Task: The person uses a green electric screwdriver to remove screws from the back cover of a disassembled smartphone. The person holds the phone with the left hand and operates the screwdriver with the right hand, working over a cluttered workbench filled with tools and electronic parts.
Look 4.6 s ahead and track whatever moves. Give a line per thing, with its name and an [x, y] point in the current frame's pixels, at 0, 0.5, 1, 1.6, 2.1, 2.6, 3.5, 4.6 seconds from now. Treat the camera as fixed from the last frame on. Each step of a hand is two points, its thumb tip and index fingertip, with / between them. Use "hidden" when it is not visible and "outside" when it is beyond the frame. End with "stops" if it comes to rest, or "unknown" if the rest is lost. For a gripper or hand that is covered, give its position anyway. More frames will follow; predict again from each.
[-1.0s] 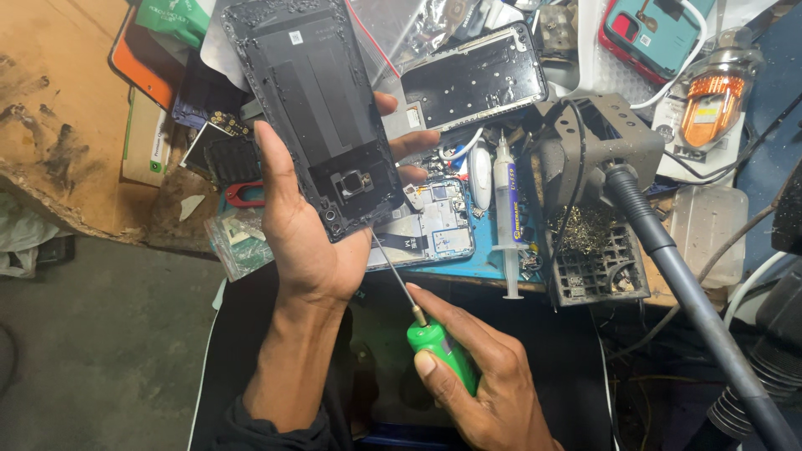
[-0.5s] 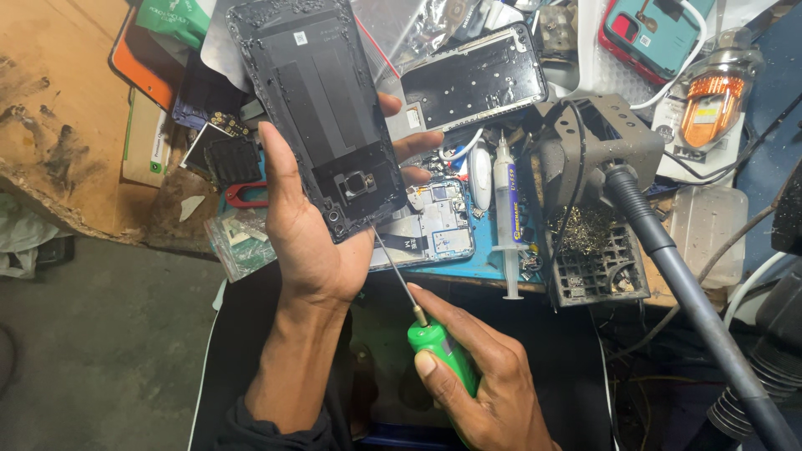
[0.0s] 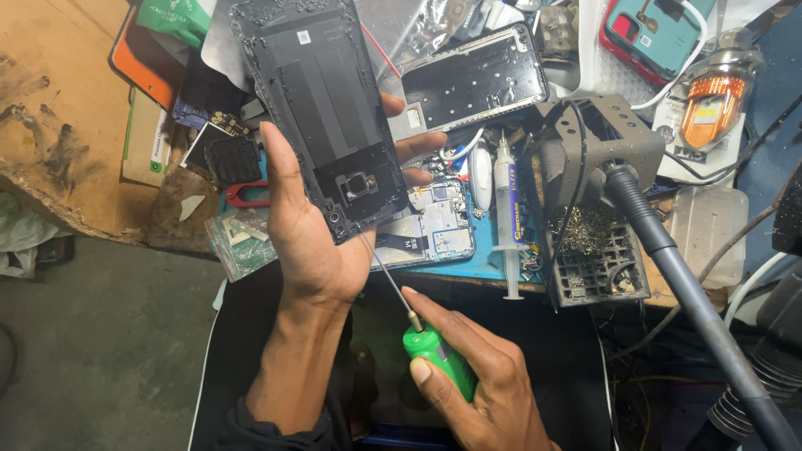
black phone back cover: [321, 113] [316, 110] [319, 110] [314, 110] [319, 110] [316, 112] [336, 106] [332, 103]
left hand: [251, 130]/[365, 98] [249, 132]/[362, 96] [249, 131]/[362, 95] [247, 132]/[362, 95] [250, 135]/[362, 95] [247, 132]/[360, 93] [272, 122]/[384, 96] [266, 117]/[384, 92]

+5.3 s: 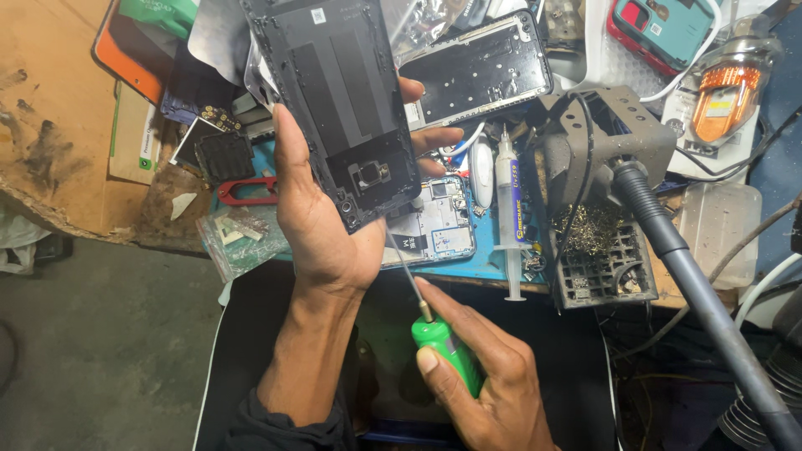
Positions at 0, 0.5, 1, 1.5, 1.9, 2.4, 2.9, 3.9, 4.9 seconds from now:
black phone back cover: [332, 95] [334, 93] [329, 90] [335, 94] [339, 99] [347, 101] [357, 106] [357, 100] [334, 102]
green electric screwdriver: [437, 338] [431, 346] [442, 338] [444, 339] [444, 340] [446, 343] [447, 341] [454, 335] [461, 328]
right hand: [425, 352]/[426, 283] [416, 360]/[416, 286] [430, 352]/[431, 283] [430, 354]/[431, 280] [432, 358]/[432, 280] [432, 359]/[432, 281] [432, 358]/[434, 280] [439, 349]/[441, 277] [446, 335]/[452, 271]

